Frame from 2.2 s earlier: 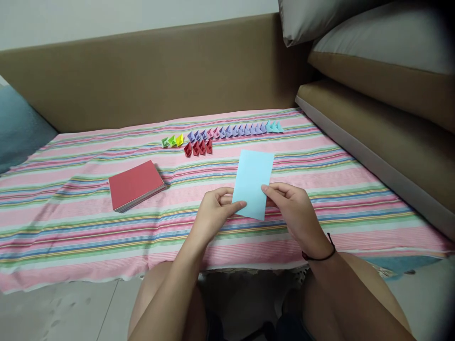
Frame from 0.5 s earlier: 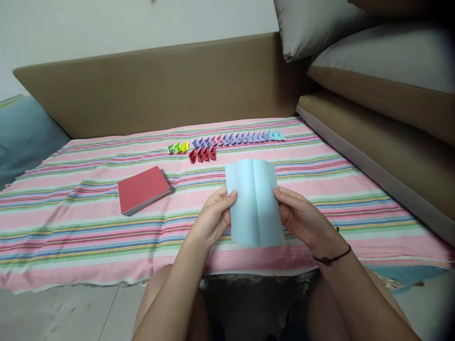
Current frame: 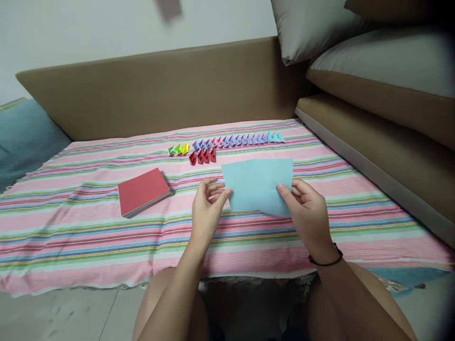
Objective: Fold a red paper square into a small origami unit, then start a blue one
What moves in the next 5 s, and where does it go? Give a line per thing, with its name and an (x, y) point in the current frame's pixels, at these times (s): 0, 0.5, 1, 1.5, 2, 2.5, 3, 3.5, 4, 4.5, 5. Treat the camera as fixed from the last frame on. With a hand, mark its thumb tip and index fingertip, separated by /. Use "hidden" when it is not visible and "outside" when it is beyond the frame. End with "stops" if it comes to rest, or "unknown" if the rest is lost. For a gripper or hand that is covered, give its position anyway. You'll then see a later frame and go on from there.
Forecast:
light blue paper square: (257, 187) (234, 195) (238, 185) (250, 188) (250, 192) (253, 200) stops
left hand: (230, 190)/(220, 183) (227, 190)/(238, 187) (251, 201)/(247, 182) (266, 208)/(257, 186) (254, 199)/(250, 184) (255, 201)/(254, 198) (257, 203)/(250, 199) (257, 205)/(250, 203) stops
right hand: (280, 187)/(278, 191) (255, 226)/(247, 223) (262, 207)/(257, 200) (265, 206)/(260, 199) (263, 201)/(270, 212) (269, 194)/(268, 190) (269, 196)/(271, 201) (270, 196)/(271, 202) (270, 195)/(272, 202) (271, 195)/(272, 202) (272, 193)/(269, 196)

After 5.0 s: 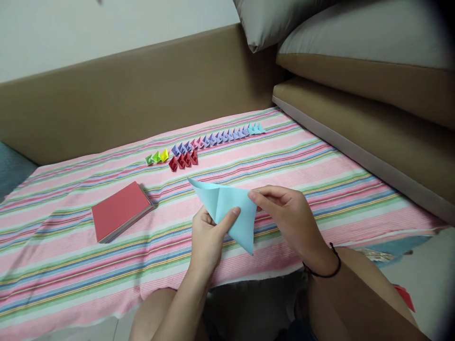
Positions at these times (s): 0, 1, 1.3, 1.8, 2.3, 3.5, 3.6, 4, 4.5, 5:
left hand: (238, 210)/(231, 210) (238, 209)/(231, 205) (238, 209)/(233, 208) (237, 209)/(233, 208) (236, 208)/(232, 208) (231, 203)/(229, 208) (230, 203)/(227, 209) (227, 204)/(227, 206) (225, 204)/(226, 204) (221, 203)/(218, 206)
right hand: (250, 195)/(248, 198) (247, 197)/(247, 201) (247, 199)/(247, 200) (248, 198)/(248, 198) (249, 196)/(248, 199) (258, 187)/(255, 188) (257, 187)/(254, 188) (254, 190)/(253, 191) (253, 191)/(251, 192) (253, 194)/(251, 196)

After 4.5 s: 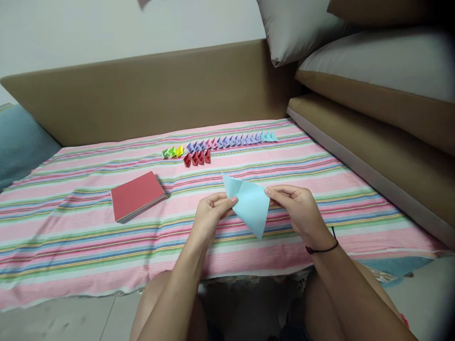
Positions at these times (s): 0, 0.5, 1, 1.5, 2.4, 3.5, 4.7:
light blue paper square: (250, 203) (247, 207) (244, 209) (243, 212) (247, 209) (242, 204) (243, 202)
left hand: (239, 199)/(238, 200) (234, 198)/(231, 200) (230, 196)/(225, 197) (225, 192)/(223, 188) (224, 190)/(225, 189) (234, 192)/(235, 204) (245, 204)/(242, 206)
right hand: (265, 190)/(262, 192) (265, 193)/(263, 195) (261, 196)/(259, 198) (259, 199)/(257, 201) (266, 195)/(264, 195) (260, 194)/(259, 195) (271, 194)/(270, 189)

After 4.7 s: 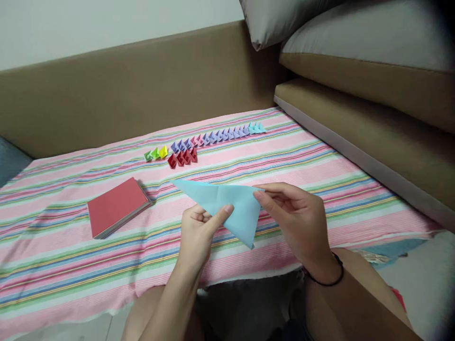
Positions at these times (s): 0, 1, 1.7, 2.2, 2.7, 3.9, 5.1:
light blue paper square: (227, 207) (235, 198) (239, 193) (238, 192) (242, 187) (245, 182) (227, 201)
left hand: (231, 208)/(228, 210) (229, 202)/(228, 210) (236, 210)/(232, 210) (243, 208)/(245, 217) (249, 225)/(245, 221) (249, 236)/(248, 221) (229, 202)/(229, 201)
right hand: (257, 195)/(256, 189) (256, 185)/(254, 184) (261, 180)/(260, 180) (260, 180)/(259, 179) (267, 176)/(266, 176) (272, 172)/(271, 172) (253, 194)/(253, 181)

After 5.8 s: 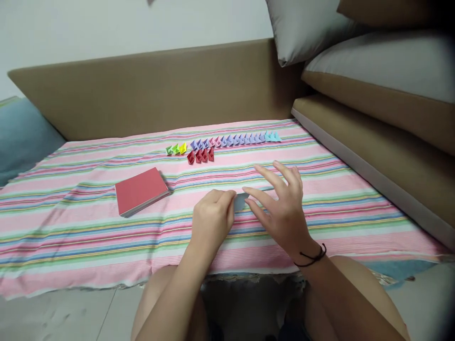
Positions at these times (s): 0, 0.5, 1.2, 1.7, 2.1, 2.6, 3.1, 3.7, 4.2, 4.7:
light blue paper square: (241, 202) (245, 207) (247, 207) (250, 208) (250, 210) (249, 214) (259, 211) (248, 211) (240, 222) (249, 215)
left hand: (232, 199)/(237, 196) (240, 202)/(242, 202) (238, 202)/(242, 201) (238, 202)/(243, 204) (239, 204)/(244, 207) (243, 206)/(248, 209) (228, 200)/(234, 199) (235, 188)/(237, 189) (227, 187)/(232, 193) (208, 180)/(212, 173)
right hand: (251, 198)/(246, 192) (254, 197)/(246, 199) (264, 196)/(257, 197) (279, 191)/(273, 183) (278, 194)/(275, 197) (255, 204)/(252, 202) (269, 202)/(268, 209) (259, 208)/(261, 214) (251, 218)/(252, 223) (254, 214)/(255, 221)

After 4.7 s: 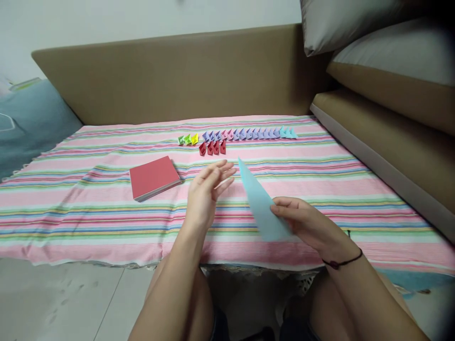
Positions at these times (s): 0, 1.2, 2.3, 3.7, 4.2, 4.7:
light blue paper square: (264, 208) (264, 197) (269, 189) (273, 192) (271, 177) (266, 175)
left hand: (225, 169)/(228, 163) (244, 178)/(244, 181) (289, 215)/(277, 182) (256, 196)/(251, 179) (242, 185)/(238, 173) (234, 183)/(234, 170)
right hand: (270, 207)/(268, 215) (273, 197)/(268, 200) (271, 197)/(276, 204) (298, 180)/(301, 161) (297, 186)/(300, 173) (300, 190)/(300, 179)

